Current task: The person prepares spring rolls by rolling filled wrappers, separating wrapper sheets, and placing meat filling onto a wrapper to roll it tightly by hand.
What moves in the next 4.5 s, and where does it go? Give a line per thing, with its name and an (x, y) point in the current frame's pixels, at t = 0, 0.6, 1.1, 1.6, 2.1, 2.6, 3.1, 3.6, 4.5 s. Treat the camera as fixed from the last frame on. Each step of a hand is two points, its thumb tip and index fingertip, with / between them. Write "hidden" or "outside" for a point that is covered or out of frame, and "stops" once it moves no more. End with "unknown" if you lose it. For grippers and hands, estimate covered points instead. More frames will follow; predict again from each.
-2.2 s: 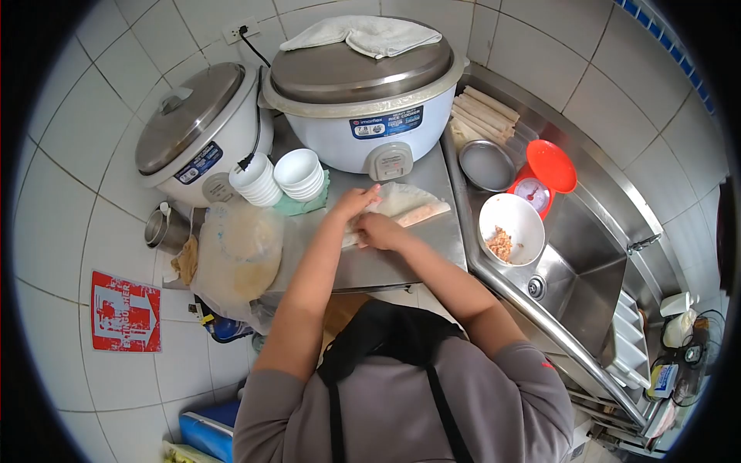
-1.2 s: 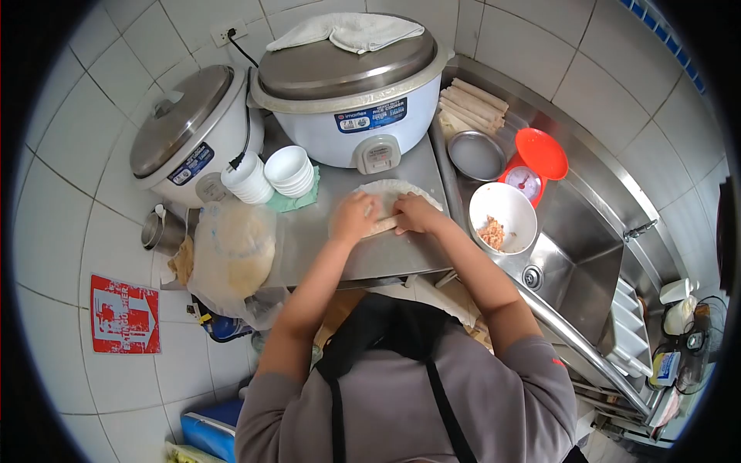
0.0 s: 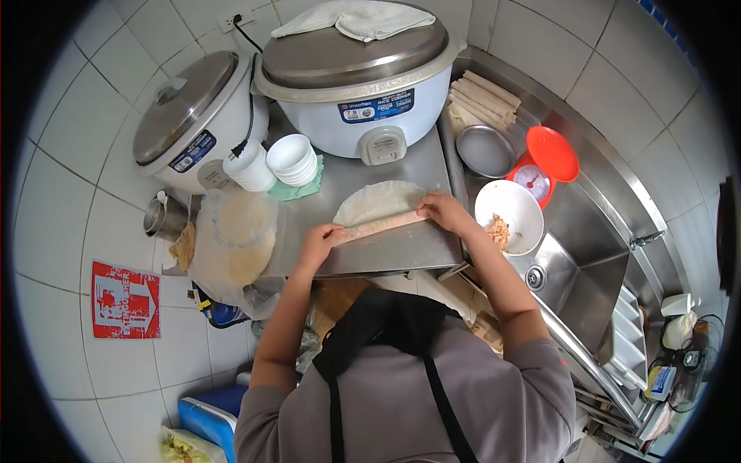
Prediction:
spring roll: (380, 225) (386, 214) (387, 207) (386, 207) (381, 210) (380, 210) (380, 209) (380, 197) (382, 182)
left hand: (344, 237)/(342, 229) (373, 227)/(373, 216) (350, 228)/(345, 214) (343, 230)/(337, 218) (342, 233)/(336, 221) (363, 227)/(360, 212) (366, 223)/(365, 208) (373, 205)/(371, 193) (407, 174)/(397, 157)
right hand: (421, 214)/(422, 209) (388, 211)/(387, 207) (396, 192)/(397, 191) (466, 152)/(470, 160) (371, 197)/(390, 184) (397, 214)/(393, 200) (398, 200)/(398, 197) (386, 193)/(383, 191) (401, 173)/(399, 153)

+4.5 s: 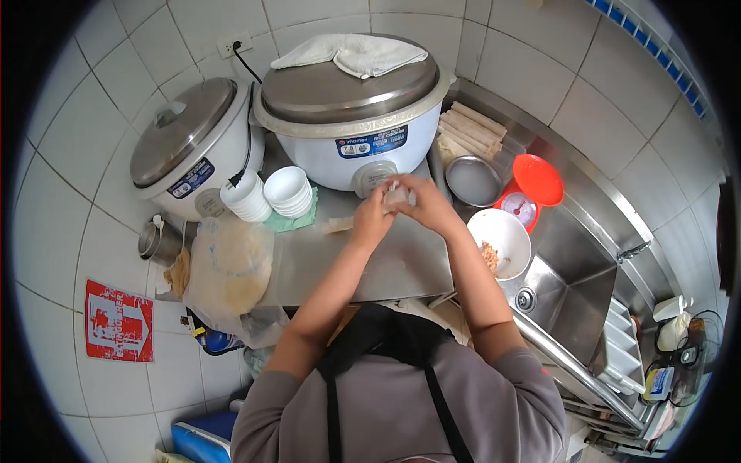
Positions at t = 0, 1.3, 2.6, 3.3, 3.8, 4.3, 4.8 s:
spring roll: (377, 215) (361, 275) (330, 244) (361, 259) (365, 237) (370, 253) (360, 276)
left hand: (401, 207)/(391, 191) (392, 262)/(379, 258) (282, 184)/(290, 211) (372, 251)/(379, 253) (384, 212)/(383, 204) (397, 242)/(394, 236) (395, 252)/(386, 260)
right hand: (396, 207)/(394, 188) (383, 241)/(370, 249) (335, 239)/(328, 238) (376, 227)/(369, 224) (379, 240)/(374, 219) (400, 238)/(375, 222) (394, 243)/(380, 243)

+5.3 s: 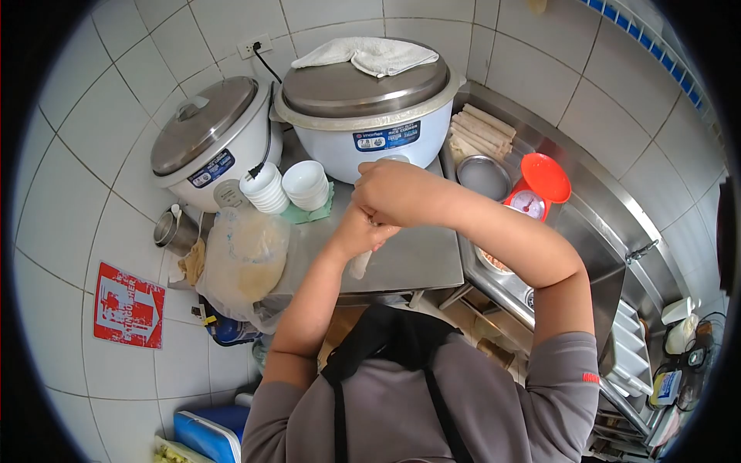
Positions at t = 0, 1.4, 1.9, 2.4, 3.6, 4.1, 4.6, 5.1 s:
spring roll: (365, 249) (362, 234) (396, 243) (394, 245) (391, 230) (484, 119) (477, 125) hidden
left hand: (401, 223)/(398, 217) (312, 205)/(334, 209) (370, 254)/(360, 232) (364, 254)/(360, 243) (347, 248)/(337, 231) (353, 257)/(342, 245) (354, 260)/(345, 249) (280, 275)/(275, 269)
right hand: (380, 214)/(377, 209) (379, 255)/(376, 240) (429, 236)/(441, 212) (461, 195)/(466, 200) (395, 238)/(396, 226) (491, 129)/(494, 121) (489, 118)/(489, 116) (532, 90)/(530, 85)

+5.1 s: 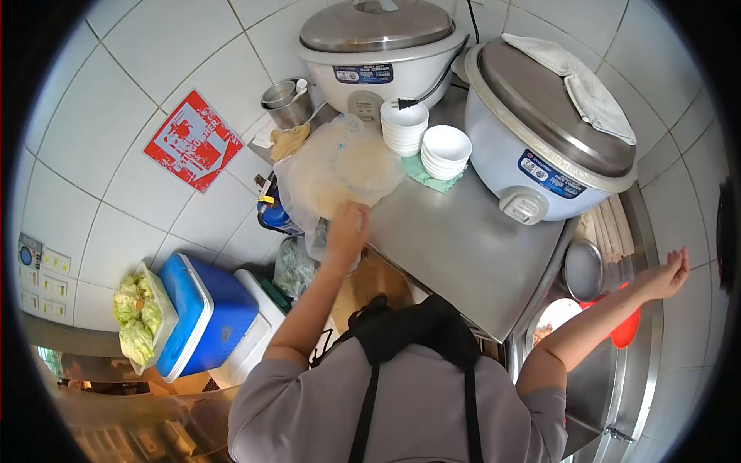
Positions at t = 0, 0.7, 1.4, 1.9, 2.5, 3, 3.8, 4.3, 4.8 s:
round wrapper sheet: hidden (351, 183) (357, 180) (487, 269) (478, 261) stops
portion of minced meat filling: (542, 335) (542, 335) (542, 335) (542, 335) (542, 335) (540, 340) (554, 344) (594, 348) (626, 335)
left hand: (366, 218)/(365, 210) (355, 206)/(353, 198) (331, 123)/(336, 124) (454, 243)/(461, 239) (453, 257)/(461, 244) (469, 265)/(478, 261) (443, 244)/(452, 241) (442, 238)/(451, 236) (428, 229)/(436, 225)
right hand: (680, 253)/(682, 247) (371, 187)/(359, 173) (408, 182)/(408, 166) (542, 275)/(548, 269) (546, 317)/(559, 315) (522, 346)/(542, 329) (553, 346)/(556, 334) (600, 346)/(608, 335) (628, 326)/(632, 317)

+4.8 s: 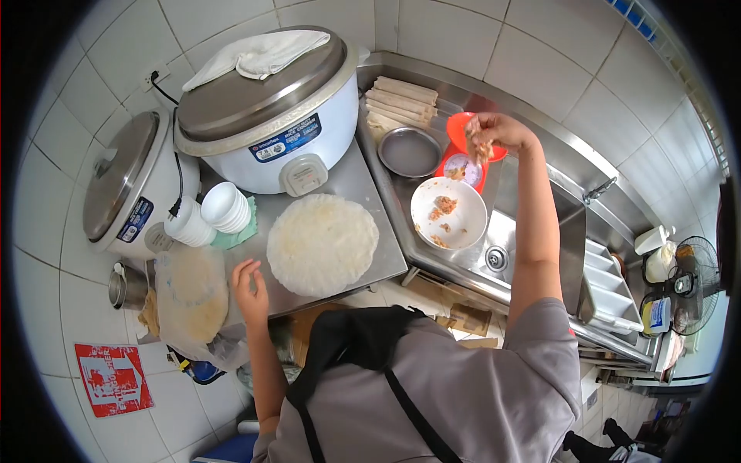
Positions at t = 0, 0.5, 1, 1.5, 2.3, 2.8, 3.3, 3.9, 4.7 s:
left hand: (256, 273)/(257, 264) (251, 278)/(252, 269) (249, 273)/(250, 263) (258, 262)/(260, 254) (280, 244)/(282, 236) (277, 249)/(279, 239) (300, 245)/(302, 236) (289, 261)/(290, 252) (287, 256)/(289, 248)
right hand: (474, 140)/(469, 131) (474, 128)/(474, 121) (485, 124)/(484, 124) (458, 185)/(454, 180) (452, 224)/(446, 220) (493, 127)/(488, 123) (454, 168)/(452, 169) (449, 169)/(447, 168) (485, 129)/(487, 127)

